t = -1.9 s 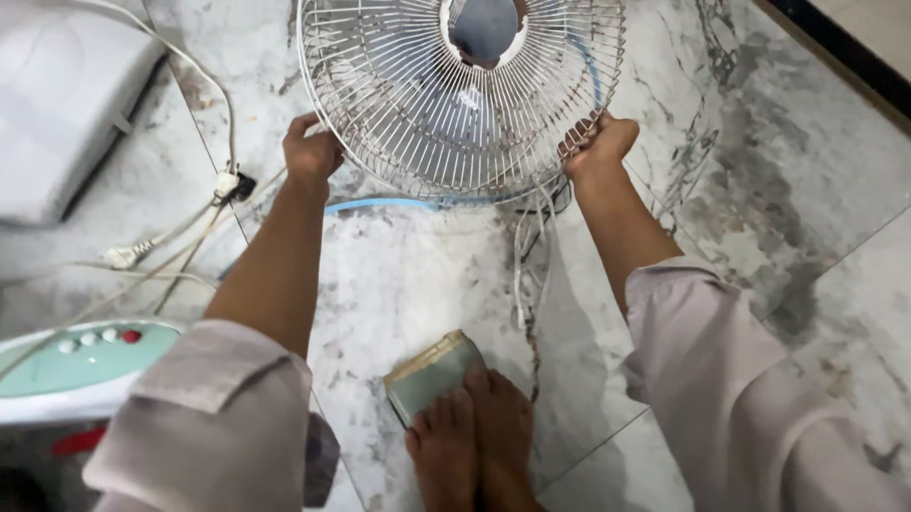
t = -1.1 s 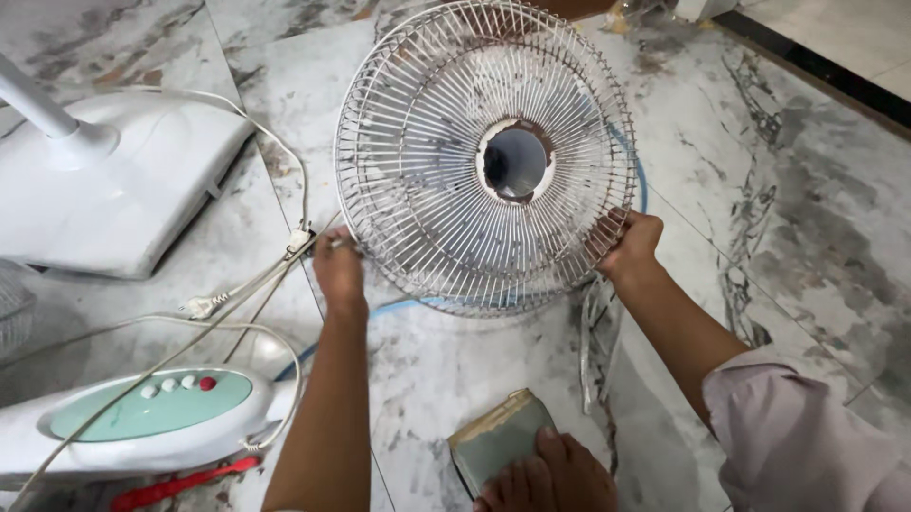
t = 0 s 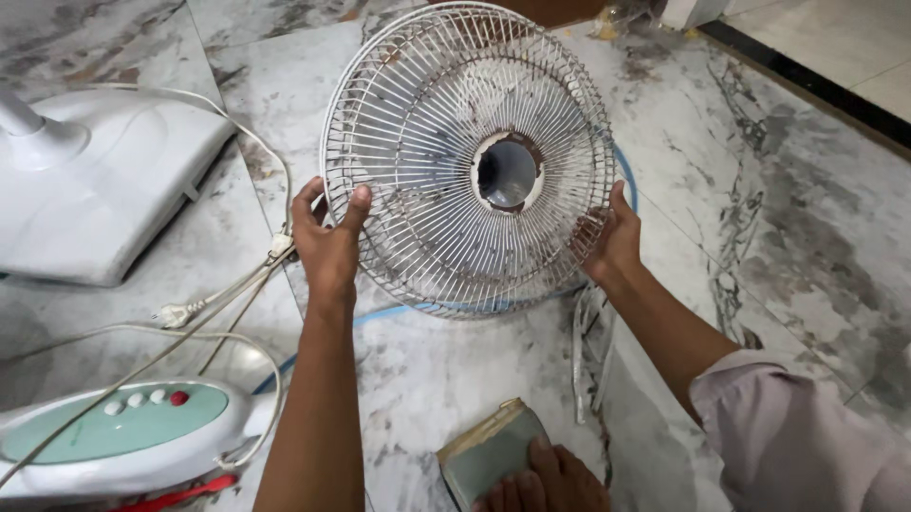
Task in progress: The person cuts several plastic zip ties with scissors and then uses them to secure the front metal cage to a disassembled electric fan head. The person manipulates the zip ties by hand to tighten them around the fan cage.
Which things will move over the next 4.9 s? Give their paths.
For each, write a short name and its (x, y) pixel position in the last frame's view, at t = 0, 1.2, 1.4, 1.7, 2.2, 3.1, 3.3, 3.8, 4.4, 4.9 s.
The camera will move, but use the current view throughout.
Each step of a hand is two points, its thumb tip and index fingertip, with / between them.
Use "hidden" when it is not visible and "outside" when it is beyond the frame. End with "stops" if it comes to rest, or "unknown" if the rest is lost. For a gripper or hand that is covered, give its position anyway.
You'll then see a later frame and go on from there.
round wire front fan cage: (477, 165) (476, 156) (477, 152) (475, 151) (471, 150) (470, 139) stops
white fan head with rear cage and blades: (458, 156) (457, 145) (457, 144) (457, 142) (457, 142) (459, 133) stops
left hand: (366, 189)/(325, 178) (367, 180)/(328, 168) (365, 177)/(327, 165) (365, 178)/(328, 167) (367, 175)/(322, 158) (363, 159)/(324, 142) (364, 161)/(339, 140) (358, 156)/(333, 135) (409, 165)/(309, 142) (411, 163)/(309, 140)
right hand: (625, 181)/(583, 201) (615, 176)/(588, 184) (615, 175)/(583, 177) (613, 169)/(577, 170) (611, 171)/(582, 179) (609, 163)/(580, 175) (607, 164)/(579, 178) (605, 167)/(576, 183) (605, 166)/(578, 184) (596, 194)/(575, 203)

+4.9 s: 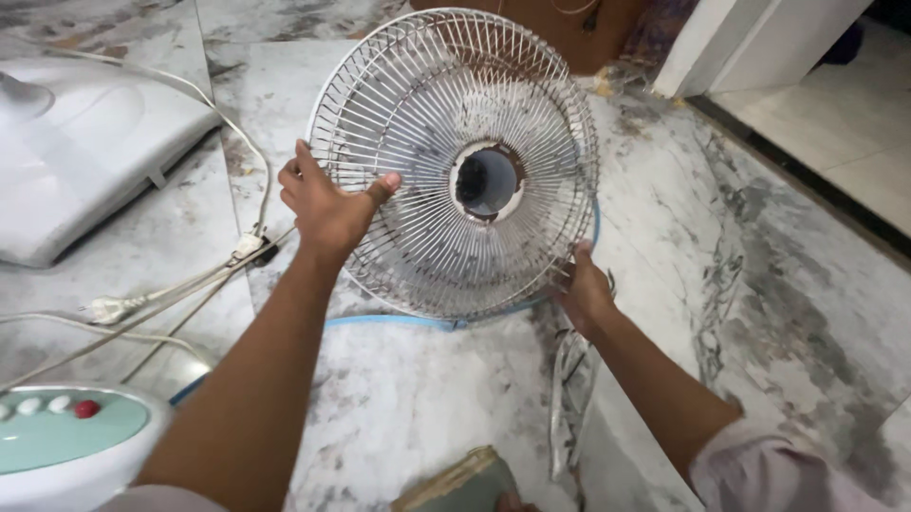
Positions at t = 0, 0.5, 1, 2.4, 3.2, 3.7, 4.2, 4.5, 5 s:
blue plastic rim strip: (453, 324) (472, 333) (437, 379) (440, 349) (440, 349) (440, 349) (434, 352) (427, 367) (655, 333)
left hand: (401, 182)/(295, 146) (376, 169)/(282, 150) (367, 168)/(305, 160) (369, 162)/(303, 143) (375, 160)/(301, 140) (372, 169)/(299, 151) (378, 169)/(299, 149) stops
right hand: (584, 244)/(561, 252) (525, 352)/(523, 340) (501, 392)/(483, 377) (554, 236)/(552, 239) (557, 229)/(554, 236) (546, 272)/(569, 265) (445, 386)/(444, 349) (446, 373)/(446, 362) (661, 345)/(672, 341)

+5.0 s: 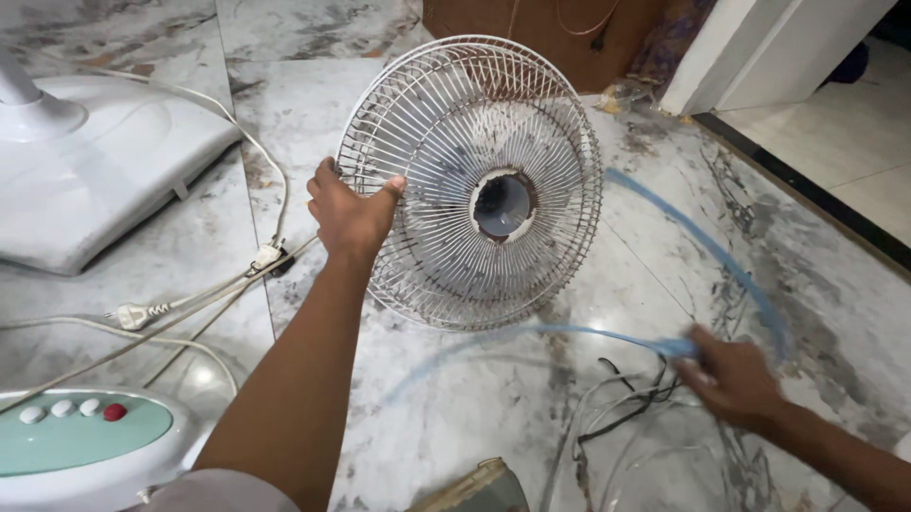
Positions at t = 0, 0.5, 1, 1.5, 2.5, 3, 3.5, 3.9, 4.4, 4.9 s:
round wire front fan cage: (478, 189) (477, 187) (471, 184) (456, 194) (462, 186) (470, 188) stops
white fan head with rear cage and blades: (467, 181) (466, 179) (460, 176) (440, 187) (450, 180) (457, 179) (458, 168) stops
blue plastic rim strip: (675, 347) (881, 260) outside stops
bunch of white and black ties: (626, 405) (626, 405) (626, 405) outside (554, 357) stops
right hand: (676, 361)/(687, 357) (860, 431)/(876, 431) (848, 415)/(853, 408) (736, 473)/(757, 440) (737, 437)/(757, 431) (582, 340)/(581, 354) (519, 381)/(524, 380) (484, 426)/(505, 418) (781, 482)/(807, 495) (651, 417)/(685, 427)

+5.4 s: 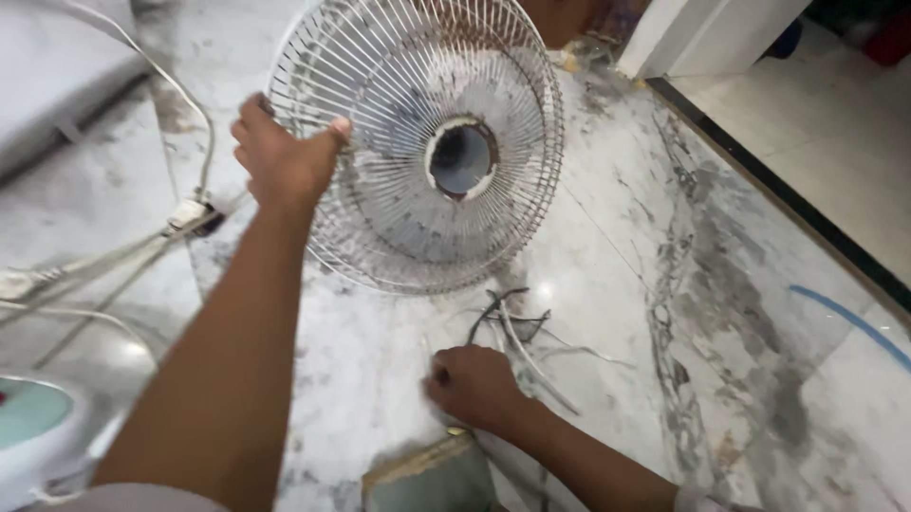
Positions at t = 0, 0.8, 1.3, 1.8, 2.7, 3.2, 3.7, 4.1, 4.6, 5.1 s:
round wire front fan cage: (427, 142) (433, 121) (439, 110) (448, 169) (480, 142) (481, 132) (480, 134) (470, 135) (471, 129) (468, 141)
white fan head with rear cage and blades: (413, 134) (427, 105) (450, 81) (479, 124) (509, 93) (507, 87) (504, 87) (499, 88) (498, 83) (487, 92)
white tie: (433, 377) outside (606, 198) (633, 170) (682, 130) (701, 93) (686, 98) (689, 93) (680, 88) (669, 94)
left hand: (347, 131)/(256, 101) (345, 114)/(248, 83) (352, 93)/(262, 65) (356, 136)/(244, 53) (451, 53)/outside (438, 37)/outside outside (422, 36)/outside (426, 6)/outside (430, 33)/outside
right hand: (429, 388)/(449, 383) (568, 39)/(586, 44) (563, 135)/(548, 168) (569, 219)/(565, 238) (591, 194)/(598, 199) (597, 168)/(619, 177) (589, 170)/(604, 185) (582, 170)/(602, 191) (584, 162)/(596, 187) (586, 156)/(594, 182)

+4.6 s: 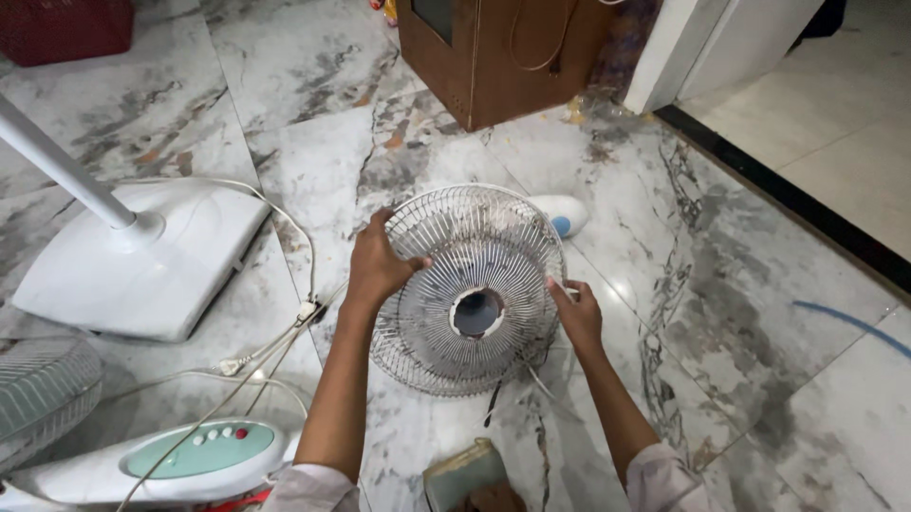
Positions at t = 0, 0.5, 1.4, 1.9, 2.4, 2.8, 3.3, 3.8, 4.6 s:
round wire front fan cage: (468, 296) (469, 298) (470, 294) (469, 295) (470, 298) (474, 299) (476, 302) (478, 300) (493, 303)
white fan head with rear cage and blades: (481, 265) (477, 265) (474, 258) (473, 257) (474, 261) (474, 262) (478, 266) (477, 262) (474, 282)
white tie: (569, 290) (568, 288) (568, 280) (465, 241) (470, 195) (459, 192) (447, 189) (446, 186) (487, 263)
left hand: (430, 268)/(386, 213) (435, 268)/(394, 209) (436, 262)/(389, 208) (435, 262)/(385, 208) (435, 265)/(386, 212) (437, 266)/(388, 212) (442, 269)/(393, 216) (444, 267)/(394, 216) (472, 281)/(407, 241)
right hand: (549, 287)/(567, 290) (551, 281)/(567, 284) (559, 272)/(576, 266) (481, 212)/(496, 235) (474, 185)/(473, 187) (461, 195)/(463, 198) (453, 191)/(452, 179) (461, 187)/(452, 183) (481, 206)/(480, 207)

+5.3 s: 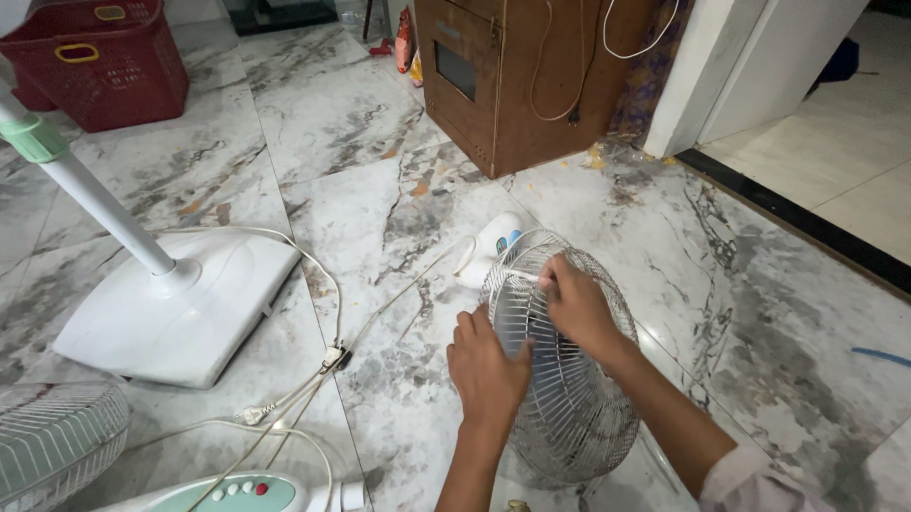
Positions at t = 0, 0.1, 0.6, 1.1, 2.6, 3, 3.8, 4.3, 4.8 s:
round wire front fan cage: (572, 367) (581, 368) (591, 365) (596, 366) (555, 385) (548, 382) (550, 392) (565, 395) (596, 399)
white fan head with rear cage and blades: (518, 320) (515, 318) (524, 332) (528, 343) (513, 337) (511, 343) (510, 348) (518, 352) (519, 371)
white tie: (521, 274) (526, 282) (548, 285) (561, 288) (521, 311) (509, 309) (505, 297) (504, 308) (552, 306)
left hand: (532, 346)/(486, 308) (535, 351)/(497, 318) (517, 319)/(510, 304) (540, 304)/(511, 292) (499, 319)/(490, 318) (494, 311)/(486, 305) (493, 306)/(489, 300) (493, 312)/(492, 299) (535, 330)/(526, 322)
right hand: (545, 281)/(550, 277) (546, 286)/(553, 283) (560, 280)/(565, 281) (573, 275)/(576, 279) (544, 311)/(545, 310) (526, 305)/(535, 302) (523, 299)/(526, 296) (521, 313)/(521, 311) (566, 304)/(557, 296)

